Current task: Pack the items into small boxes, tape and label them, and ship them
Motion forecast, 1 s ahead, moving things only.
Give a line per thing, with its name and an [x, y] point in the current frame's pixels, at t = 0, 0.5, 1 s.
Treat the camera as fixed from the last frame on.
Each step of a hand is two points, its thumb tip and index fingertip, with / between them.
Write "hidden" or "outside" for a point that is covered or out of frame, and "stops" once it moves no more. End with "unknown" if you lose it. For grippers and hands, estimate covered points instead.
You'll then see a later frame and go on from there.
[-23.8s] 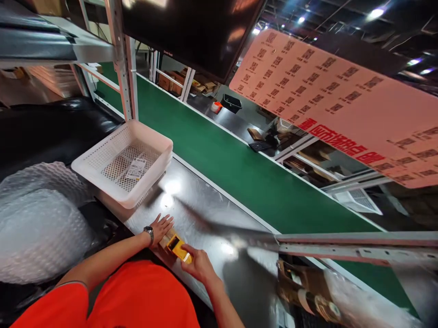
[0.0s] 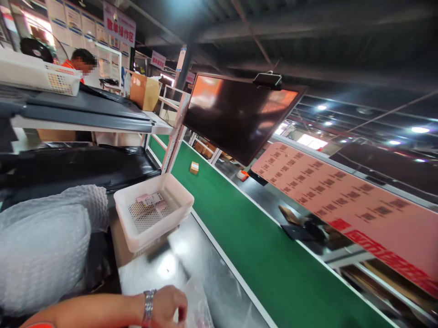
small pink packet: [144, 199] [155, 200] [166, 201]
left hand: outside/[178, 323] [154, 199]/[154, 200] [164, 209]/[164, 203]

